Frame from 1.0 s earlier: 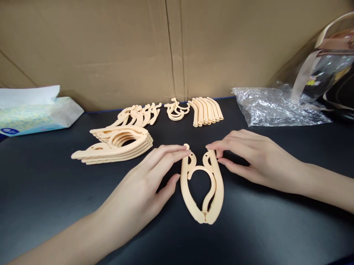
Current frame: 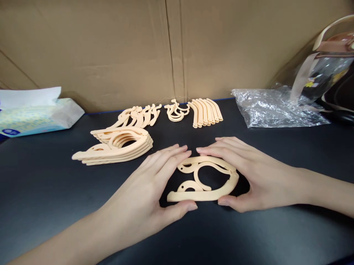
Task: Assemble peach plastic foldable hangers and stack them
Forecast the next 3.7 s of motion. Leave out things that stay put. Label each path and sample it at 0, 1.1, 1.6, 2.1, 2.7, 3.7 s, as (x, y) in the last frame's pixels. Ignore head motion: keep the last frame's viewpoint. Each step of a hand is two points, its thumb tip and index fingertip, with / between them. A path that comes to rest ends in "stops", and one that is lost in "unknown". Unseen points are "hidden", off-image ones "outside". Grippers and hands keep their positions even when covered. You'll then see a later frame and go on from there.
folded peach plastic hanger: (205, 179) (198, 178) (213, 185) (116, 132) (112, 138) (113, 138)
left hand: (192, 199)/(192, 156) (194, 200)/(193, 158) (189, 196)/(205, 162) (116, 144)/(115, 108) (104, 148)/(111, 115) (108, 151)/(119, 121)
right hand: (218, 197)/(197, 154) (217, 179)/(223, 179) (237, 147)/(211, 163) (220, 152)/(216, 159) (219, 154)/(215, 160) (219, 155)/(215, 162)

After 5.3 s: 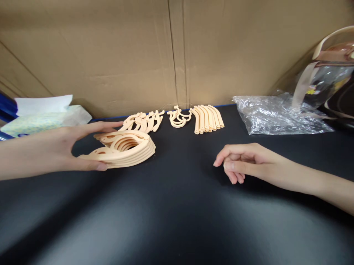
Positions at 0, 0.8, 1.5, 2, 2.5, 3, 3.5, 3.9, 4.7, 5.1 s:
pair of curved peach hanger arms: (217, 116) (217, 116) (217, 116) (217, 116) (217, 116) (216, 115) (216, 114) (218, 114) (204, 105) (188, 150)
right hand: (220, 165)/(216, 171) (220, 165)/(216, 171) (219, 162)/(216, 170) (222, 143)/(218, 150) (214, 107)/(218, 103) (213, 111)/(215, 107) (214, 110)/(217, 106) (215, 111)/(218, 107) (210, 110)/(209, 94) (194, 152)/(186, 143)

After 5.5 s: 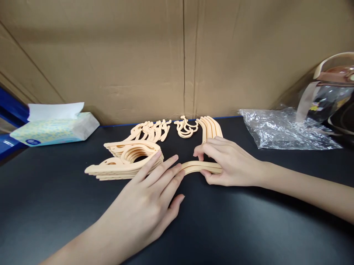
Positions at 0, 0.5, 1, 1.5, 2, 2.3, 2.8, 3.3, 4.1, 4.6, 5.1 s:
pair of curved peach hanger arms: (202, 166) (202, 167) (202, 168) (211, 182) (220, 201) (219, 201) (216, 202) stops
peach plastic hanger hook: hidden hidden (186, 132) (184, 132) (182, 129) (185, 154) (183, 171) (182, 173) stops
left hand: (187, 194)/(186, 172) (185, 192)/(186, 172) (185, 191)/(187, 171) (190, 209)/(194, 191) (195, 223)/(199, 224) (185, 228)/(196, 225) (189, 231)/(197, 214) (184, 231)/(193, 212) (185, 230)/(192, 211) (184, 233)/(192, 213) (184, 233)/(193, 214)
right hand: (205, 167)/(198, 160) (202, 168)/(197, 164) (197, 167)/(197, 158) (190, 135)/(190, 134) (188, 136)/(189, 138) (191, 162)/(193, 167) (190, 184)/(190, 187) (189, 184)/(189, 188) (187, 187)/(190, 189) (187, 188)/(190, 189) (185, 184)/(189, 188)

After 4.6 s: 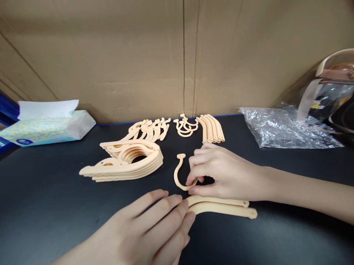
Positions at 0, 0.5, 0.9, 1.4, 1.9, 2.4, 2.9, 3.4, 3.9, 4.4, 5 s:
notched peach hanger end piece: hidden hidden (163, 129) (163, 129) (162, 133) (160, 130) (200, 139) (234, 163) (238, 161) (249, 162) (239, 164)
notched peach hanger end piece: hidden hidden (156, 130) (156, 130) (156, 132) (155, 131) (192, 139) (228, 167) (234, 165) stops
left hand: (185, 238)/(193, 217) (186, 238)/(195, 217) (187, 236)/(194, 215) (186, 236)/(193, 217) (185, 241)/(193, 219) (188, 241)/(194, 220) (190, 245)/(195, 220) (191, 245)/(197, 220) (187, 233)/(195, 217) (181, 237)/(192, 223) (179, 236)/(191, 222)
right hand: (187, 190)/(191, 191) (186, 186)/(190, 189) (186, 147)/(186, 148) (170, 126)/(167, 129) (162, 128)/(167, 132) (161, 124)/(164, 128) (195, 141)/(196, 137) (237, 168)/(224, 170) (246, 163)/(232, 170) (241, 160)/(236, 165) (233, 158)/(229, 161)

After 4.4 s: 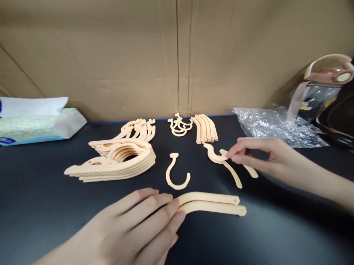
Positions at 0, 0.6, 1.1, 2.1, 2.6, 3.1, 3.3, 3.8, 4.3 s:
notched peach hanger end piece: (238, 160) (229, 162) (225, 162) (223, 167) (220, 166) stops
notched peach hanger end piece: (224, 163) (224, 163) (223, 165) (219, 172) (217, 171) (217, 170) (217, 169) (221, 171) (222, 171)
right hand: (231, 158)/(227, 164) (224, 157)/(221, 160) (221, 166)/(220, 155) (223, 169)/(219, 163) (222, 166)/(220, 164) (221, 161)/(219, 161) (226, 166)/(220, 158) (225, 161)/(222, 159) (225, 156)/(221, 157)

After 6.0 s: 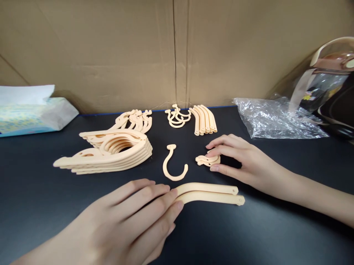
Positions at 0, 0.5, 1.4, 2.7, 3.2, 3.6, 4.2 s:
notched peach hanger end piece: (211, 158) (210, 156) (213, 155) (213, 147) (212, 141) (212, 141) (214, 146)
right hand: (211, 166)/(207, 162) (211, 167)/(205, 157) (215, 161)/(211, 156) (226, 141)/(222, 143) (227, 144)/(219, 147) (224, 145)/(220, 145) (225, 139)/(224, 142)

